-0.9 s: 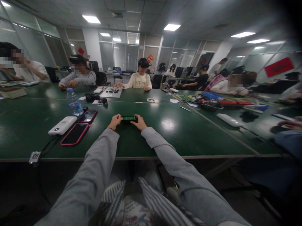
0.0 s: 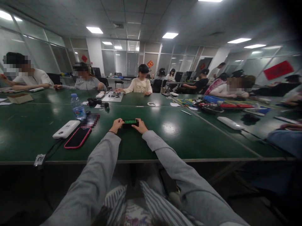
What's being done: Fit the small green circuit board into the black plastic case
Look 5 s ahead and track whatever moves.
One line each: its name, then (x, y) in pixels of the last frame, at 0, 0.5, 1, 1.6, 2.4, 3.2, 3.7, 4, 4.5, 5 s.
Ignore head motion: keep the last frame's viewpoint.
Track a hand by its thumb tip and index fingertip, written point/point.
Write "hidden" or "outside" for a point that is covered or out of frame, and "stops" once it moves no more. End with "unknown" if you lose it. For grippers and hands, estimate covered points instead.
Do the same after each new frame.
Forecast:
left hand: (125, 123)/(121, 123) (125, 122)/(121, 123) (125, 122)/(121, 122) (125, 122)/(121, 122) (125, 121)/(121, 121) (125, 120)/(121, 121) (126, 120)/(123, 121) (127, 121)/(124, 121) (129, 122)/(126, 120) (129, 123)/(127, 120)
right hand: (132, 126)/(136, 119) (133, 126)/(136, 119) (133, 126)/(136, 119) (133, 126)/(136, 119) (132, 126)/(135, 119) (132, 125)/(134, 117) (135, 121)/(134, 120) stops

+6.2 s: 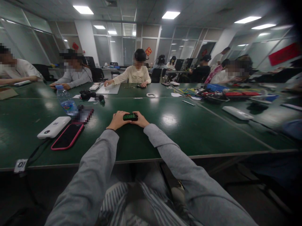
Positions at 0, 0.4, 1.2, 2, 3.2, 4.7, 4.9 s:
black plastic case: (130, 117) (132, 115) (133, 115) (133, 111) (131, 116) (136, 113) (136, 113)
left hand: (131, 121)/(129, 114) (129, 120)/(132, 112) (130, 119)/(131, 110) (131, 112)/(128, 111) (123, 111)/(123, 110) (119, 113)/(115, 113) (118, 114)/(113, 115)
right hand: (130, 123)/(132, 113) (132, 118)/(136, 111) (132, 117)/(135, 111) (132, 112)/(134, 111) (130, 115)/(130, 115) (136, 113)/(139, 109) (141, 109)/(142, 108)

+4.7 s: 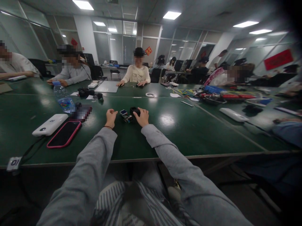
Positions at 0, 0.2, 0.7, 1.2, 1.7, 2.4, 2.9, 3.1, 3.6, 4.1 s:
small green circuit board: (126, 116) (126, 116) (126, 116) (129, 114) (131, 115) (130, 113) (128, 114) (129, 113) (127, 111) (124, 109)
black plastic case: (135, 112) (135, 113) (134, 113) (134, 107) stops
left hand: (117, 112)/(114, 111) (117, 112)/(112, 114) (122, 116)/(117, 116) (126, 112)/(121, 113) (127, 113)/(123, 113) (127, 112)/(128, 107) (124, 109)/(126, 108) (126, 108)/(127, 107) (125, 107)/(124, 107) (118, 105)/(117, 106)
right hand: (135, 112)/(138, 108) (140, 108)/(141, 108) (137, 112)/(139, 111) (137, 108)/(138, 108) (138, 107)/(138, 108) (136, 109)/(136, 107) (133, 112)/(135, 107) (134, 113)/(135, 107) stops

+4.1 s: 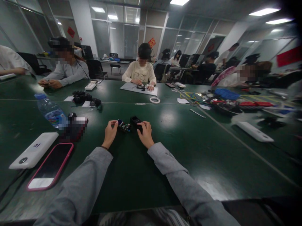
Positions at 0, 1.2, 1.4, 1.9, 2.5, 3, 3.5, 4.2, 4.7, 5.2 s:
small green circuit board: (124, 126) (127, 126) (126, 127) (128, 127) (126, 126) (120, 125) (120, 123) stops
black plastic case: (136, 124) (139, 128) (138, 128) (138, 126) (139, 124) (138, 125) (140, 124) (141, 124) (179, 136) (237, 156)
left hand: (117, 122)/(117, 122) (122, 124)/(119, 123) (122, 125)/(119, 124) (123, 125)/(119, 124) (122, 124)/(118, 123) (114, 120)/(112, 119) (115, 120)/(114, 118) (113, 120)/(114, 118) stops
right hand: (139, 130)/(138, 124) (136, 132)/(138, 127) (136, 132)/(137, 127) (137, 131)/(139, 124) (140, 127)/(143, 122) (139, 130)/(140, 123) (148, 123)/(147, 123) (142, 126)/(145, 121) unknown

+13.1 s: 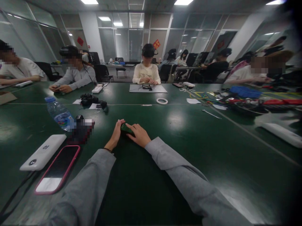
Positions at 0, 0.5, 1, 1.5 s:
small green circuit board: (126, 128) (127, 128) (129, 126) (134, 125)
black plastic case: (126, 130) (127, 130) (130, 127) (134, 126)
left hand: (118, 121)/(124, 120) (121, 122)/(124, 121) (120, 122)/(123, 121) (126, 124)/(127, 125)
right hand: (127, 135)/(126, 125) (127, 134)/(129, 124) (131, 131)/(133, 120) (139, 122)/(138, 120)

